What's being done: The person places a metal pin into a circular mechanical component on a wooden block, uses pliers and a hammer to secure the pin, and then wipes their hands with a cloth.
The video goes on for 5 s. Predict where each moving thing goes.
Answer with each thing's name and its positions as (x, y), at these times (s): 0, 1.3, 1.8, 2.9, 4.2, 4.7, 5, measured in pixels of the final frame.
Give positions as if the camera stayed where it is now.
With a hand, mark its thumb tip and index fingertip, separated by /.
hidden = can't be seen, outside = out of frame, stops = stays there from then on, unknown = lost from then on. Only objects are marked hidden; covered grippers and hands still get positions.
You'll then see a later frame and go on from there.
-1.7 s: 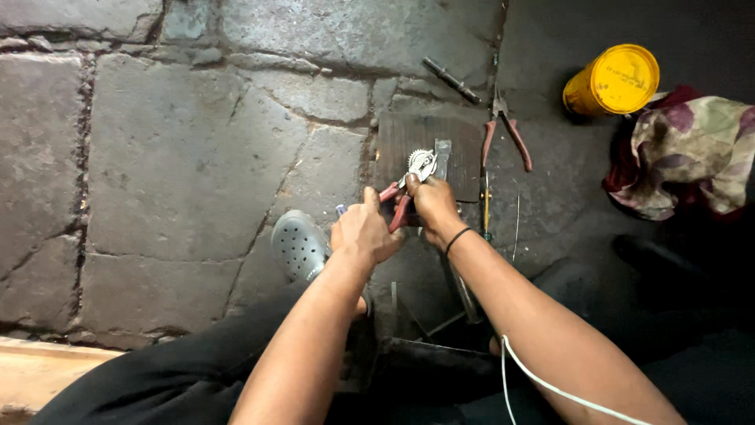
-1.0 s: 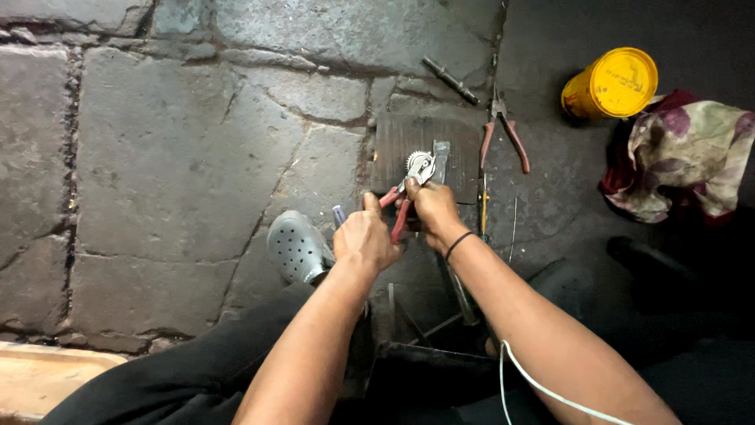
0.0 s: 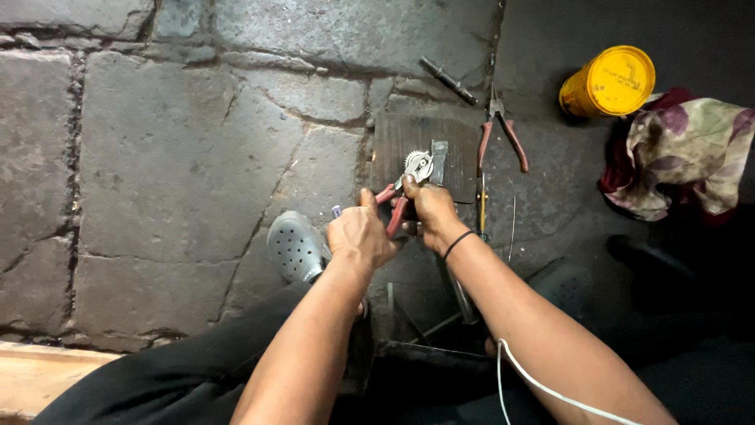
claw hammer: (457, 289) (464, 188) (486, 173) (438, 255) stops
left hand: (393, 241)/(363, 199) (392, 242)/(358, 195) (388, 242)/(356, 188) stops
right hand: (405, 175)/(396, 192) (451, 173)/(450, 189) (473, 150)/(464, 172) (431, 161)/(434, 164) (431, 154)/(418, 149) stops

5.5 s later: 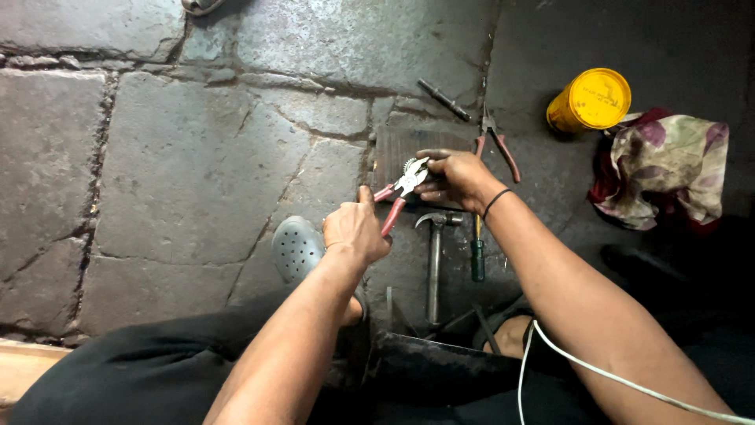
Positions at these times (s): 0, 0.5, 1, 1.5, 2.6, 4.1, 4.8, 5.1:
red-handled combination pliers: (401, 189) (401, 188) (400, 186) (398, 186) (396, 185) (374, 177) (401, 157) (421, 139)
left hand: (380, 241)/(356, 188) (382, 239)/(356, 189) (384, 232)/(358, 193) (382, 232)/(357, 197) (382, 218)/(377, 202) (364, 212)/(353, 185) (386, 200)/(365, 166) (402, 193)/(385, 151)
right hand: (430, 165)/(416, 155) (434, 166)/(417, 153) (436, 169)/(418, 153) (435, 164)/(420, 155) (430, 156)/(430, 159) (425, 152)/(428, 152) (413, 149)/(419, 161) (423, 127)/(430, 154)

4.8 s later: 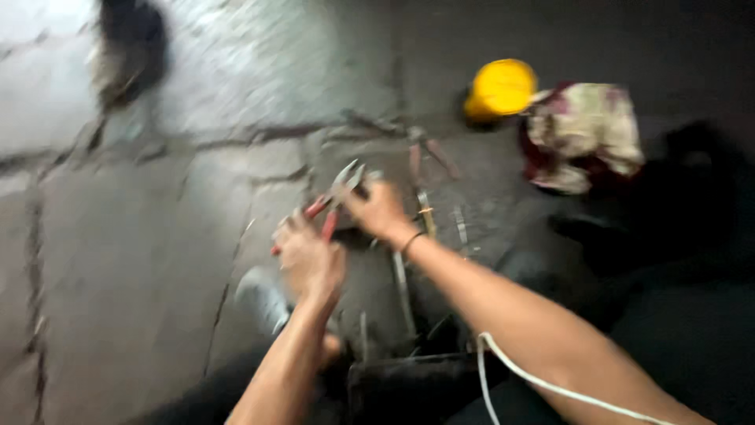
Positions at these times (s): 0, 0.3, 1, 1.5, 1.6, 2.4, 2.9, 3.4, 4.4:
red-handled combination pliers: (334, 196) (348, 175) (325, 185) (332, 216) (334, 219) (334, 221) stops
left hand: (329, 240)/(300, 212) (343, 230)/(316, 194) (338, 230)/(292, 196) (335, 262)/(296, 230) (333, 263)/(296, 231) (332, 258)/(301, 239) (327, 263)/(302, 244) (329, 263)/(303, 248) (328, 272)/(297, 237)
right hand: (342, 187)/(355, 194) (345, 164)/(363, 186) (327, 180)/(331, 197) (327, 220)/(328, 229) (327, 220)/(328, 230) (329, 222)/(327, 230) (328, 222)/(327, 232) (331, 221)/(327, 233) (338, 217)/(331, 231)

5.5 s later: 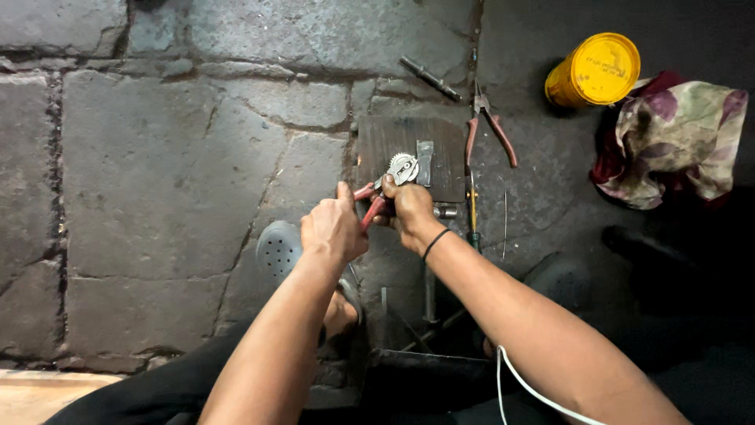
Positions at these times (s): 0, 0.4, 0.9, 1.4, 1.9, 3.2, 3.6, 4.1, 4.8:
claw hammer: (429, 274) (429, 274) (429, 274) (429, 274) (429, 274) (451, 189) (458, 182) (446, 203) (466, 262)
left hand: (358, 238)/(340, 194) (364, 241)/(341, 196) (364, 242)/(339, 196) (375, 242)/(341, 197) (370, 243)/(341, 195) (359, 239)/(339, 187) (356, 239)/(335, 177) (359, 238)/(338, 185) (357, 233)/(338, 175)
right hand: (385, 176)/(376, 191) (384, 175)/(376, 188) (385, 175)/(377, 191) (384, 175)/(378, 191) (384, 174)/(376, 190) (440, 176)/(447, 179) (444, 157)/(457, 153) (443, 172)/(441, 178) (437, 172)/(456, 161)

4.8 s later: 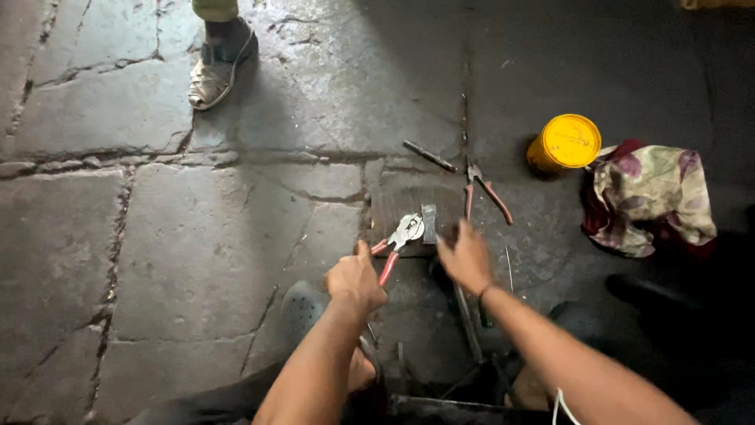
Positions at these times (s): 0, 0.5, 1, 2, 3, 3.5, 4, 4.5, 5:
red-handled combination pliers: (396, 241) (393, 240) (404, 250) (390, 207) (361, 213) (381, 220) (396, 236) (402, 234) (402, 236)
left hand: (374, 292)/(356, 243) (391, 259)/(355, 240) (385, 272)/(353, 247) (367, 256)/(342, 206) (354, 257)/(313, 243) (365, 276)/(333, 253) (394, 279)/(358, 261) (404, 281)/(372, 263) (403, 279)/(368, 259)
right hand: (440, 237)/(456, 228) (416, 202)/(419, 198) (422, 224)/(425, 227) (428, 181)/(417, 185) (400, 172)/(379, 178) (400, 195)/(382, 202) (387, 240)/(382, 247) (392, 242)/(389, 250) (392, 241)/(389, 246)

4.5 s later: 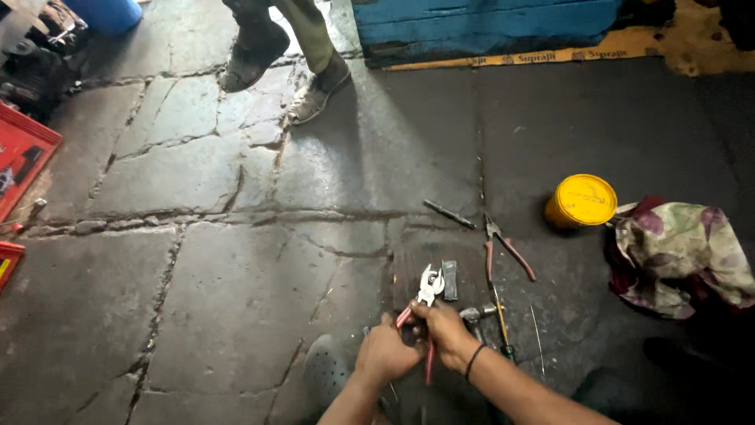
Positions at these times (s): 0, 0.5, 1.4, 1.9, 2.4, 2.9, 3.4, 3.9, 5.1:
left hand: (425, 344)/(395, 326) (423, 342)/(391, 322) (412, 366)/(388, 321) (416, 356)/(390, 322) (416, 357)/(389, 324) (414, 359)/(390, 325) (409, 359)/(389, 323) (414, 356)/(390, 324) (416, 355)/(391, 324)

